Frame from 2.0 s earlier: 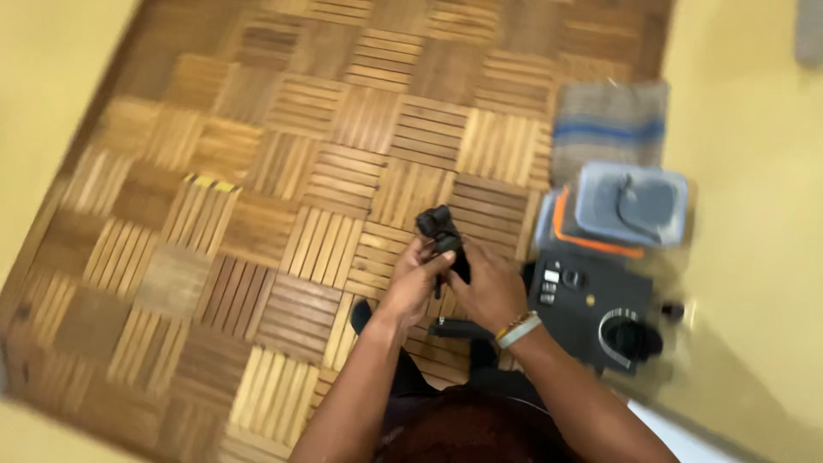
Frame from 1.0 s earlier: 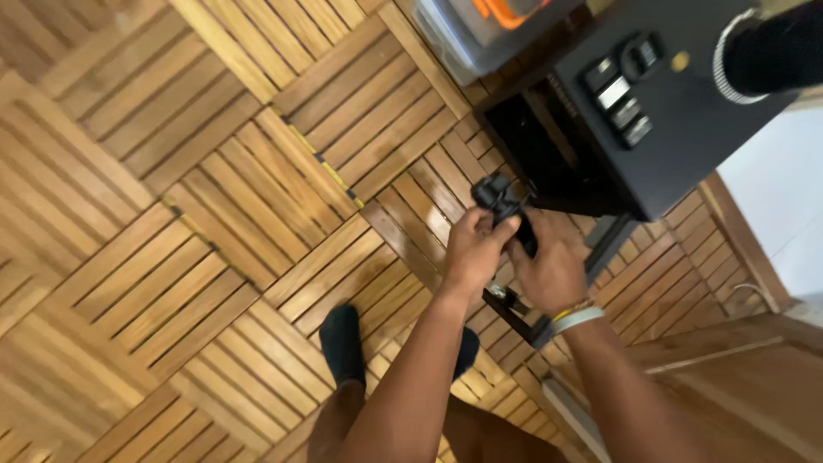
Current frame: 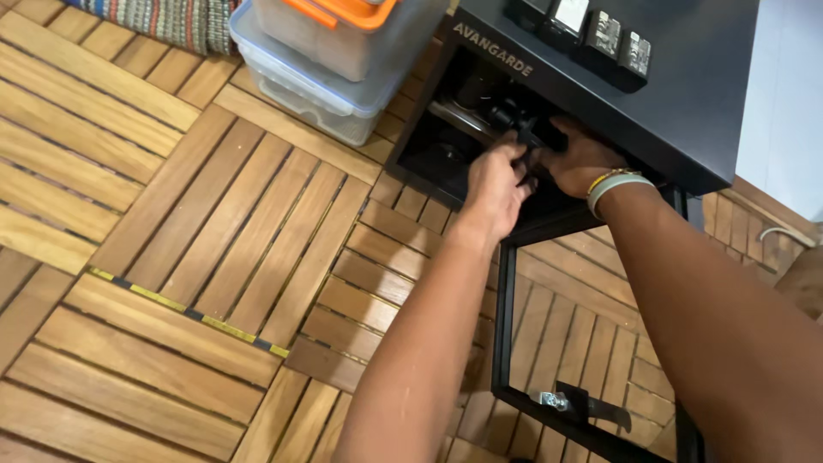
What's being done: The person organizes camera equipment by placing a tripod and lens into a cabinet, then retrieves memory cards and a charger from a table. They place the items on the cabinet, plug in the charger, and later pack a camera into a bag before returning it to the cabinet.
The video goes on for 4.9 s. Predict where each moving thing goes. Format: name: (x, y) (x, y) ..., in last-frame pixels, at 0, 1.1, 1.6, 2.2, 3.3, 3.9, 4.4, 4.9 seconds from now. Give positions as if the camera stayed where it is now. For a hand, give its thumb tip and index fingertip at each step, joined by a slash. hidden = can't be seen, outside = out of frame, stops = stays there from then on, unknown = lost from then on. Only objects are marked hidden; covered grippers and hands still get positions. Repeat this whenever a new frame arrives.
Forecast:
small black gimbal camera: (525, 125) (524, 110) (521, 108) (496, 123) hidden hidden hidden hidden
black-framed glass cabinet door: (592, 345) (592, 345) (592, 345) (607, 283) (474, 155) hidden hidden hidden
left hand: (518, 148)/(522, 131) (541, 145)/(539, 147) (509, 134)/(519, 118) (462, 158)/(460, 155) (403, 63)/(367, 32) unknown
right hand: (533, 153)/(553, 114) (544, 133)/(562, 108) (605, 189)/(601, 173) (641, 227)/(672, 238) (468, 164)/(501, 88) unknown

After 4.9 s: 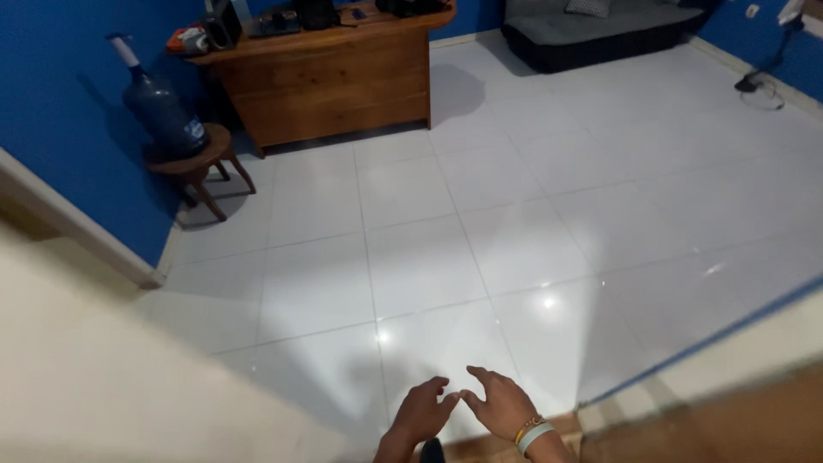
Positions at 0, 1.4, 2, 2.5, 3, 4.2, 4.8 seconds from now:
left hand: (456, 396)/(444, 383) (415, 31)/(410, 37) outside outside outside outside/(374, 0) outside/(372, 0)
right hand: (465, 397)/(473, 371) (427, 30)/(429, 30) outside outside/(399, 1) (386, 9)/(392, 12) outside outside

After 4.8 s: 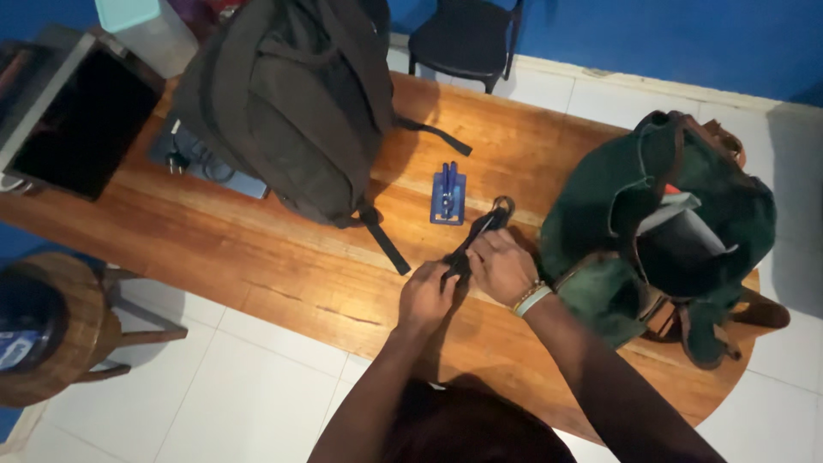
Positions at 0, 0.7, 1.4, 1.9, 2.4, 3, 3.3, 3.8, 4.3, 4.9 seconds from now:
black zippered Osmo pouch: (473, 240) (461, 253) (284, 350) outside outside outside outside outside outside outside
left hand: (454, 277)/(448, 269) (431, 289)/(427, 284) (329, 416)/(299, 408) outside outside outside outside outside outside outside
right hand: (473, 256)/(475, 253) (506, 229)/(504, 226) (293, 320)/(292, 304) outside outside outside outside outside outside outside

